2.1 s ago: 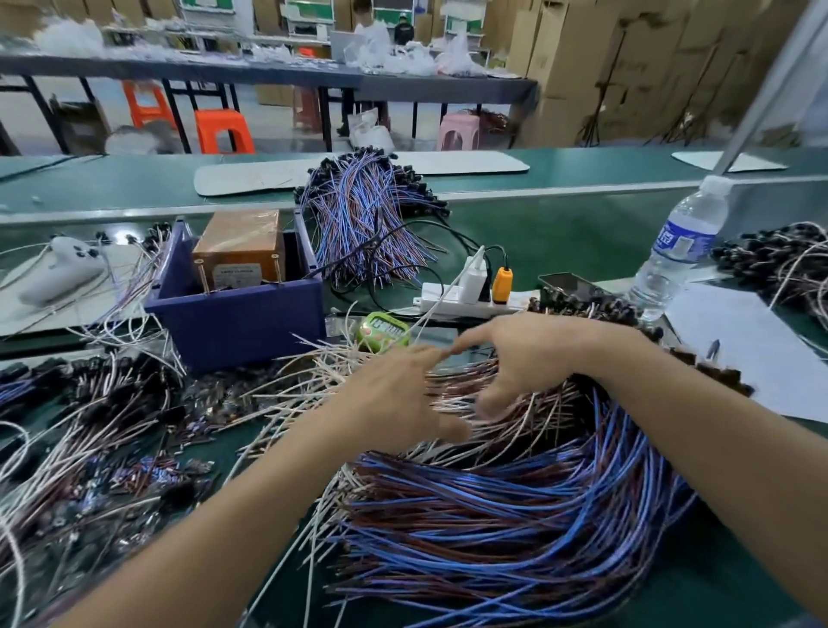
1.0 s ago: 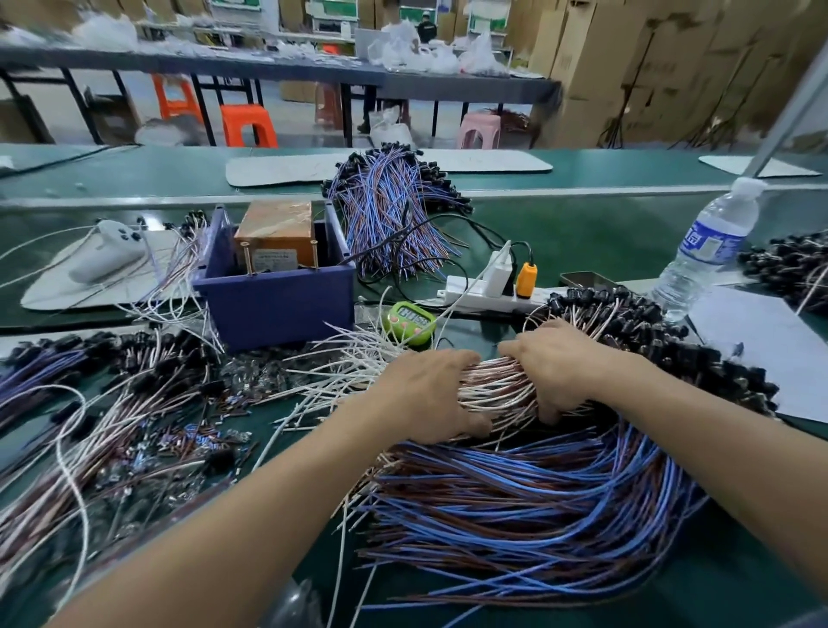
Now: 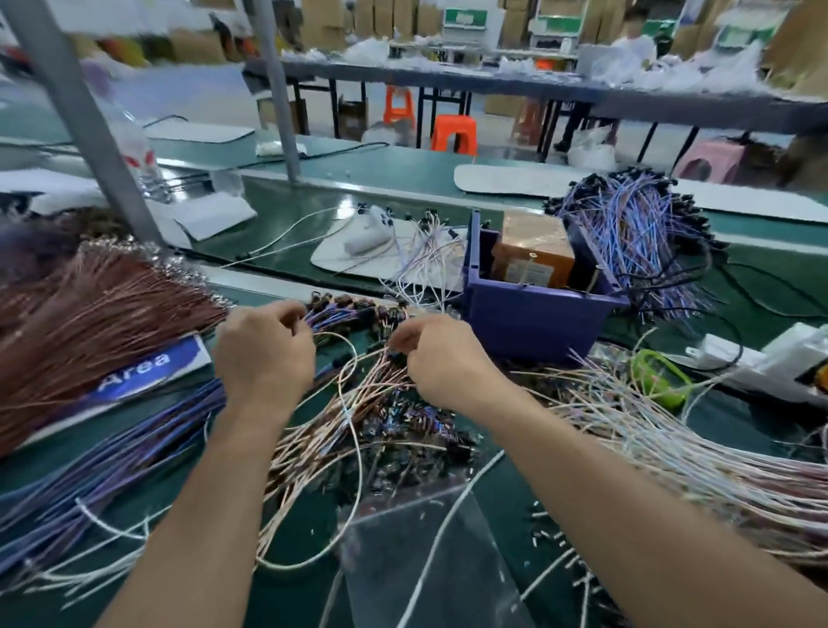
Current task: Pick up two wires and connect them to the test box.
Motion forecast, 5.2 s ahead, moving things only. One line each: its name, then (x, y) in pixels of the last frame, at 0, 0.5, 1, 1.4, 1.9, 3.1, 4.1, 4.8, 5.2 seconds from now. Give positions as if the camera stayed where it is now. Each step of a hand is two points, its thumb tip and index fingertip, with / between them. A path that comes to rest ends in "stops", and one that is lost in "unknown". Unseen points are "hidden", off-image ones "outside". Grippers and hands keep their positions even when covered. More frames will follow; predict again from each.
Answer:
blue and brown wire pair with black bulb socket: hidden hidden (337, 329) (401, 336) (503, 367) (543, 415) (550, 404) (571, 398) (568, 400)
left hand: (298, 322)/(303, 309) (285, 344)/(301, 316) (299, 333)/(307, 335) (285, 317)/(283, 315) (475, 379)/(486, 371) (434, 360)/(447, 355) (534, 334)/(548, 335) (508, 312)/(532, 328) (512, 318)/(521, 336)
right hand: (419, 356)/(389, 349) (339, 353)/(338, 354) (359, 332)/(358, 333) (498, 303)/(503, 302) (574, 323)/(555, 325) (518, 381)/(517, 395) (542, 352)/(534, 359) (603, 350)/(589, 357) (603, 351)/(588, 358)

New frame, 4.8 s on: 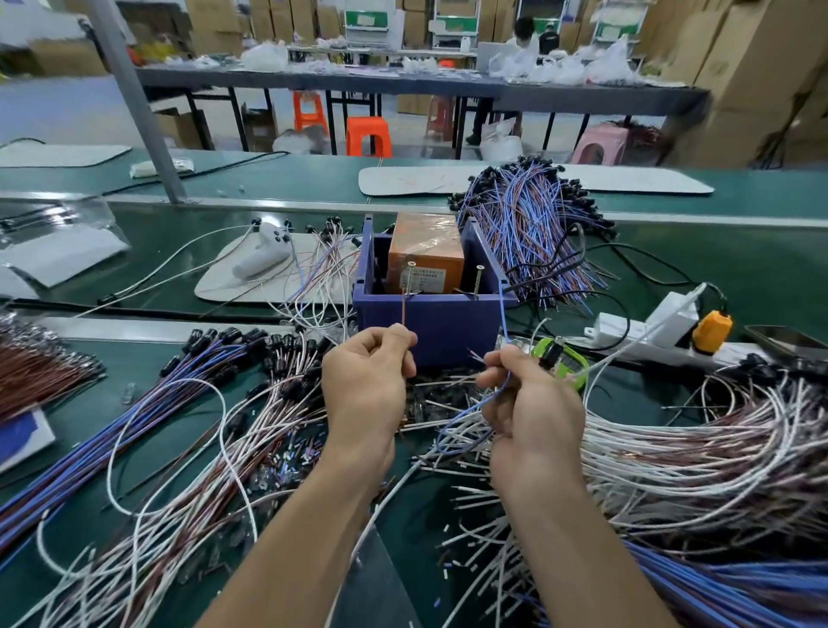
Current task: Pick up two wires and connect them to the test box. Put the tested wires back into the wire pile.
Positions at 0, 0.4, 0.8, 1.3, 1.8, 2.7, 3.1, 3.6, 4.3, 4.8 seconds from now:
blue and brown wire pair with black bulb socket: (472, 408) (471, 410) (468, 412) (472, 419) (471, 423) (481, 424) (481, 419) (549, 466) outside hidden
left hand: (400, 326)/(423, 342) (406, 332)/(416, 350) (393, 327)/(409, 346) (384, 325)/(400, 336) (389, 324)/(404, 337) (402, 326)/(420, 338) (418, 326)/(434, 329) (505, 353)/(525, 385) (646, 534)/(587, 558) (542, 446)/(531, 487)
right hand: (499, 352)/(484, 362) (499, 352)/(485, 363) (483, 349)/(467, 361) (485, 358)/(475, 363) (483, 360)/(475, 366) (476, 358)/(470, 370) (460, 355)/(456, 364) (721, 391)/(672, 415) outside (590, 440)/(645, 522)

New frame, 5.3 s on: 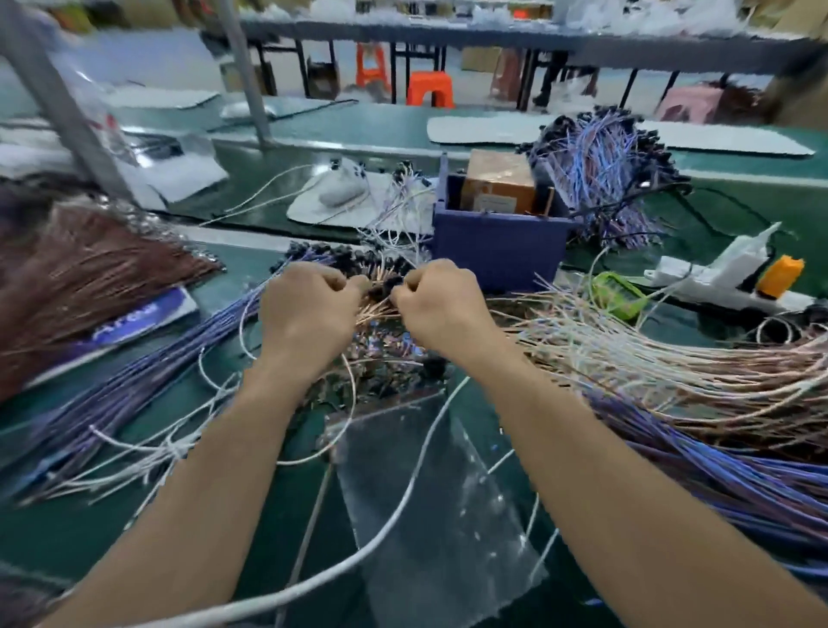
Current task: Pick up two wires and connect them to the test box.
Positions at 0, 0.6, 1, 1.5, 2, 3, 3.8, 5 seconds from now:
white and brown wire pair with black bulb socket: hidden (335, 298) (330, 289) (391, 280) (446, 293) (428, 333) (466, 318) (476, 265)
left hand: (364, 277)/(354, 306) (328, 303)/(328, 282) (326, 288)/(322, 276) (388, 285)/(395, 298) (377, 297)/(380, 284) (394, 288)/(397, 279) (383, 282)/(379, 274) (403, 286)/(408, 287)
right hand: (402, 290)/(409, 315) (364, 287)/(339, 283) (341, 280)/(333, 282) (439, 212)/(422, 218) (495, 214)/(482, 237) (383, 283)/(389, 288) (423, 281)/(423, 294) (519, 216)/(512, 212)

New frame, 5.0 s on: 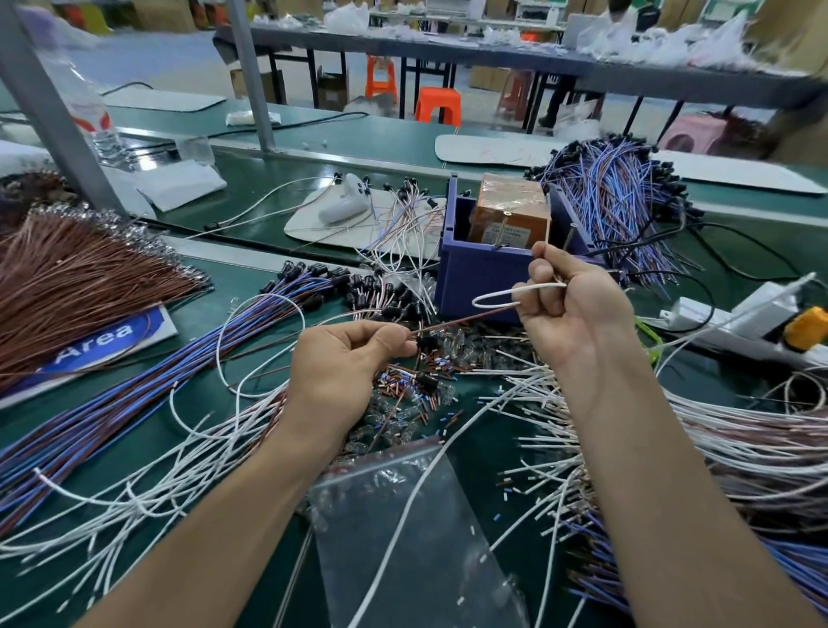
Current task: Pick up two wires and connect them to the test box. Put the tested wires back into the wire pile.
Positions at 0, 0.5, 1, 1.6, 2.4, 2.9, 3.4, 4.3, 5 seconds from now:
white and brown wire pair with black bulb socket: (489, 306) (501, 288) (518, 276) (531, 294) (535, 292) (534, 290) (535, 289) (508, 292) (671, 361)
left hand: (406, 326)/(412, 327) (442, 348)/(447, 322) (468, 257)/(501, 280) (497, 266)/(504, 313) (504, 269)/(510, 309) (501, 268)/(505, 310) (504, 269)/(512, 308) (491, 286)/(509, 302) (521, 313)/(528, 326)
right hand: (537, 252)/(530, 249) (551, 254)/(549, 246) (571, 254)/(564, 251) (575, 296)/(561, 300) (580, 292)/(564, 296) (574, 298)/(564, 299) (578, 297)/(568, 297) (532, 271)/(510, 314) (801, 355)/(804, 385)

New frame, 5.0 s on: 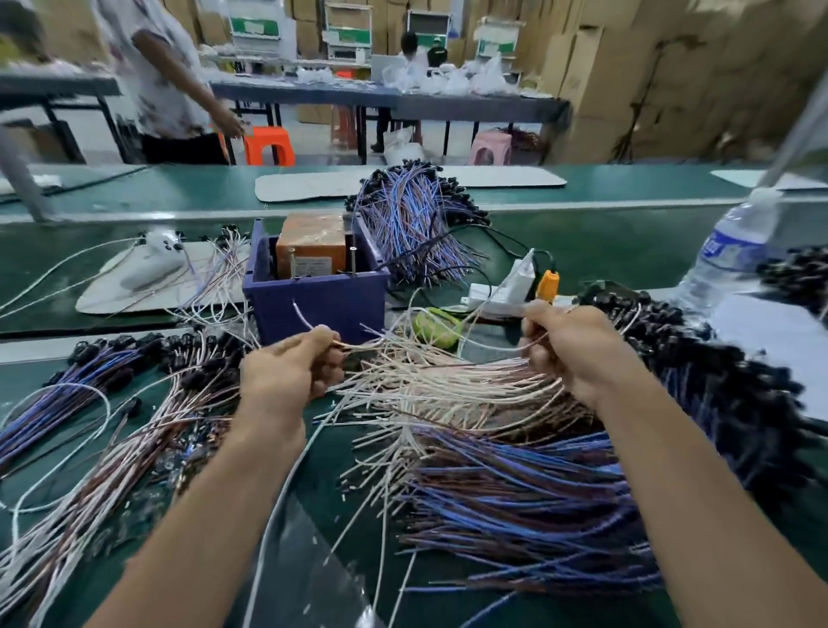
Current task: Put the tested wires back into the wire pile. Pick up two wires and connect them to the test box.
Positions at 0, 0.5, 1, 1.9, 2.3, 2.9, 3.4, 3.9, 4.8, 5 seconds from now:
white and brown wire pair with black bulb socket: (446, 339) (474, 365) hidden hidden hidden hidden hidden hidden hidden hidden
blue and brown wire pair with black bulb socket: hidden hidden hidden hidden hidden (79, 378) (104, 309) (283, 331) (363, 339) (362, 347)
left hand: (328, 333)/(336, 342) (368, 359)/(338, 390) (494, 359)/(480, 299) (361, 335)/(382, 331) (179, 379)/(198, 364) (31, 403)/(61, 385) (101, 335)/(119, 312) (246, 348)/(254, 349) (298, 332)/(302, 324) (293, 349)/(292, 345)
right hand: (524, 310)/(524, 331) (564, 324)/(583, 348) (513, 333)/(508, 327) (376, 350)/(368, 371) (234, 374)/(196, 378) (176, 352)/(129, 338) (115, 297)/(111, 295) (359, 277)/(321, 271) (368, 337)/(361, 357) (366, 343)/(357, 362)

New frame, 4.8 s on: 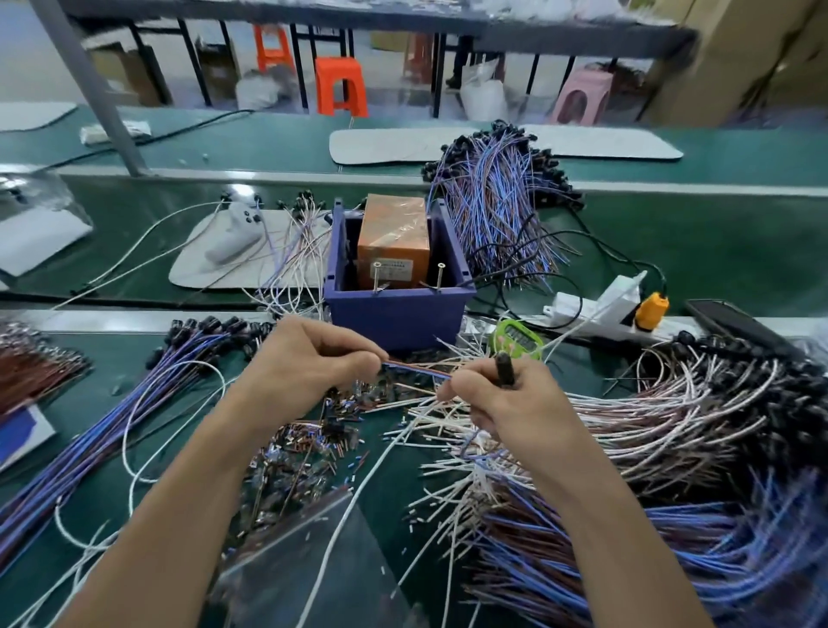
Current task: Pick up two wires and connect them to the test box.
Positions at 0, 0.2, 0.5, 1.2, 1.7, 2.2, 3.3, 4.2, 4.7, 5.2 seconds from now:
blue and brown wire pair with black bulb socket: (446, 379) (442, 383) (480, 391) (412, 404) (416, 447) (414, 443) (403, 430) (401, 438) stops
left hand: (380, 364)/(383, 353) (371, 374)/(371, 370) (339, 371)/(346, 352) (365, 337)/(376, 347) (359, 328)/(377, 333) (370, 324)/(384, 321) (370, 324)/(387, 325) (369, 327)/(386, 326) (374, 329)/(391, 328) (374, 333)/(394, 339)
right hand: (451, 377)/(443, 401) (447, 379)/(438, 405) (482, 372)/(462, 394) (473, 369)/(447, 380) (477, 378)/(458, 378) (474, 375)/(455, 375) (447, 357)/(426, 361) (446, 362)/(426, 364) stops

